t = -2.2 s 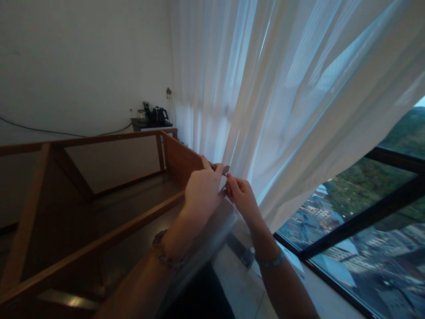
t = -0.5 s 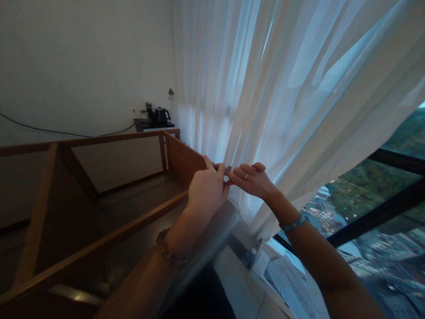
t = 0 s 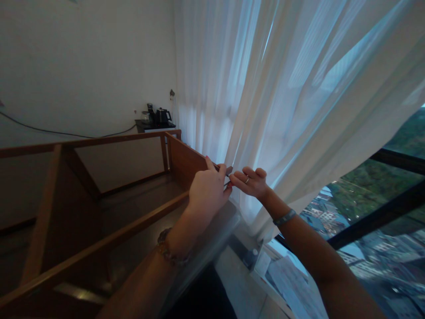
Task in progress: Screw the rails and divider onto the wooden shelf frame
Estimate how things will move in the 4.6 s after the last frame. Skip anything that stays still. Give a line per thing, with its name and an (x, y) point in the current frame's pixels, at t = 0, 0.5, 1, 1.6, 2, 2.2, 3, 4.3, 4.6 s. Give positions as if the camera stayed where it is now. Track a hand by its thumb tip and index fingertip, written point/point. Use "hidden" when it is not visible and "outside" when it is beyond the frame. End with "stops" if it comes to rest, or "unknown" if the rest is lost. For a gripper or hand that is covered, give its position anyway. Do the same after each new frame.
small metal hex key: (228, 176) (228, 176) (240, 169) (230, 176) (229, 175) (229, 175) hidden (230, 176) (227, 176)
left hand: (229, 183)/(221, 171) (224, 182)/(218, 170) (228, 180)/(220, 169) (232, 180)/(220, 171) (228, 183)/(220, 170) (230, 193)/(220, 170) (223, 178)/(219, 171) (232, 183)/(221, 173) (227, 182)/(221, 173)
right hand: (229, 181)/(228, 182) (229, 182)/(232, 184) (232, 176)/(230, 182) (231, 177)/(236, 181) (230, 174)/(229, 188) (230, 174)/(226, 189) (228, 181)/(227, 182) (233, 177)/(236, 173) (229, 177)/(232, 187)

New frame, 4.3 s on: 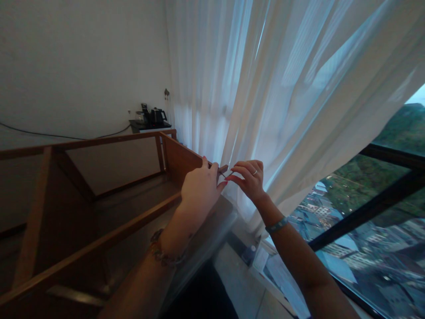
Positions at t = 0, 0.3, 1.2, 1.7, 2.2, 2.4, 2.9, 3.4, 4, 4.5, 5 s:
small metal hex key: (225, 175) (222, 175) (221, 174) (225, 170) (230, 167) (225, 172) (220, 175) (220, 174) (230, 164) (229, 168) (223, 174)
left hand: (226, 180)/(216, 171) (222, 180)/(216, 171) (218, 179)/(215, 169) (223, 184)/(216, 170) (224, 184)/(217, 171) (223, 184)/(216, 171) (220, 186)/(217, 168) (217, 176)/(216, 167) (222, 178)/(217, 169) (222, 182)/(217, 169) (222, 184)/(218, 169)
right hand: (227, 175)/(231, 171) (224, 175)/(227, 185) (221, 180)/(224, 179) (224, 175)/(227, 182) (224, 174)/(234, 159) (224, 173)/(232, 173) (226, 168)/(221, 189) (218, 178)/(224, 179) (226, 168)/(221, 183) (222, 171)/(233, 163) (225, 171)/(222, 187)

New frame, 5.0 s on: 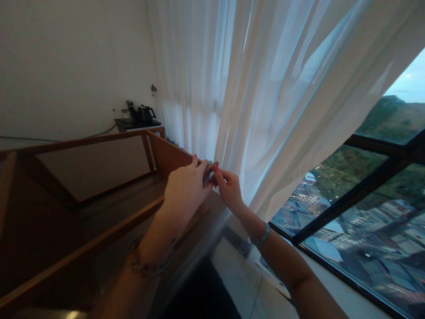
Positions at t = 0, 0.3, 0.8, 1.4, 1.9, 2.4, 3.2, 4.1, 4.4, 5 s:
left hand: (213, 181)/(208, 166) (212, 177)/(208, 165) (210, 174)/(207, 164) (209, 179)/(208, 165) (211, 180)/(207, 165) (211, 178)/(208, 166) (203, 178)/(207, 163) (206, 179)/(208, 163) (205, 176)/(208, 163) (199, 174)/(206, 162)
right hand: (216, 167)/(213, 184) (216, 165)/(211, 184) (210, 175)/(215, 174) (221, 164)/(213, 173) (216, 170)/(220, 171) (213, 167)/(213, 186) (209, 176)/(215, 173) (214, 172)/(216, 177) (218, 167)/(216, 176) (221, 160)/(213, 175)

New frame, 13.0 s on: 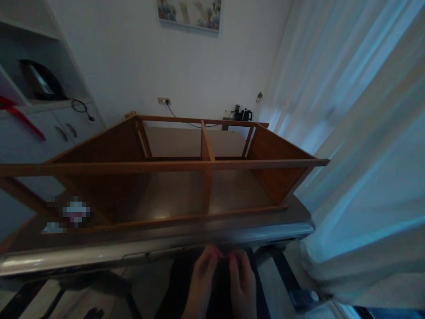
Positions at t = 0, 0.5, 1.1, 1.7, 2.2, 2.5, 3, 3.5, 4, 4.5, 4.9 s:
dark metal screw: (224, 257) (210, 253) (217, 250) hidden hidden hidden hidden hidden hidden (281, 211) (280, 210)
left hand: (218, 253)/(221, 263) (212, 256)/(213, 257) (217, 255)/(219, 255) (281, 212)/(276, 207) (277, 211)/(272, 207) (275, 210)/(270, 209) (280, 207)/(271, 209) (277, 207)/(268, 211) (277, 208)/(271, 210) stops
right hand: (231, 258)/(227, 256) (214, 260)/(209, 258) (220, 256)/(216, 255) (299, 223)/(292, 225) (288, 216)/(283, 220) (290, 211)/(284, 217) (285, 209)/(282, 216) (292, 210)/(284, 215) (283, 212)/(283, 215) (284, 211)/(284, 212) (284, 212)/(283, 212)

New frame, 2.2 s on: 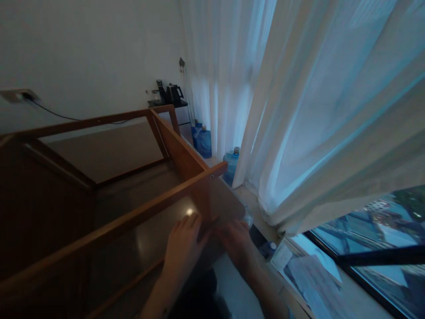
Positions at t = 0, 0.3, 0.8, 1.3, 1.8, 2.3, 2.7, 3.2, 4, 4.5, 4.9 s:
left hand: (207, 228)/(203, 221) (204, 227)/(202, 225) (204, 226)/(200, 226) (202, 227)/(198, 230) (203, 227)/(200, 228) (206, 226)/(200, 227) (204, 227)/(200, 226) (204, 227)/(200, 227) (206, 234)/(203, 227) (222, 222)/(196, 202) (217, 199)/(198, 178)
right hand: (218, 231)/(217, 232) (217, 227)/(216, 230) (214, 223)/(214, 228) (218, 223)/(215, 229) (213, 225)/(215, 228) (214, 224)/(215, 223) (214, 224)/(215, 222) (213, 225)/(213, 214) (216, 231)/(218, 222) (222, 228)/(219, 222) (220, 227)/(218, 221)

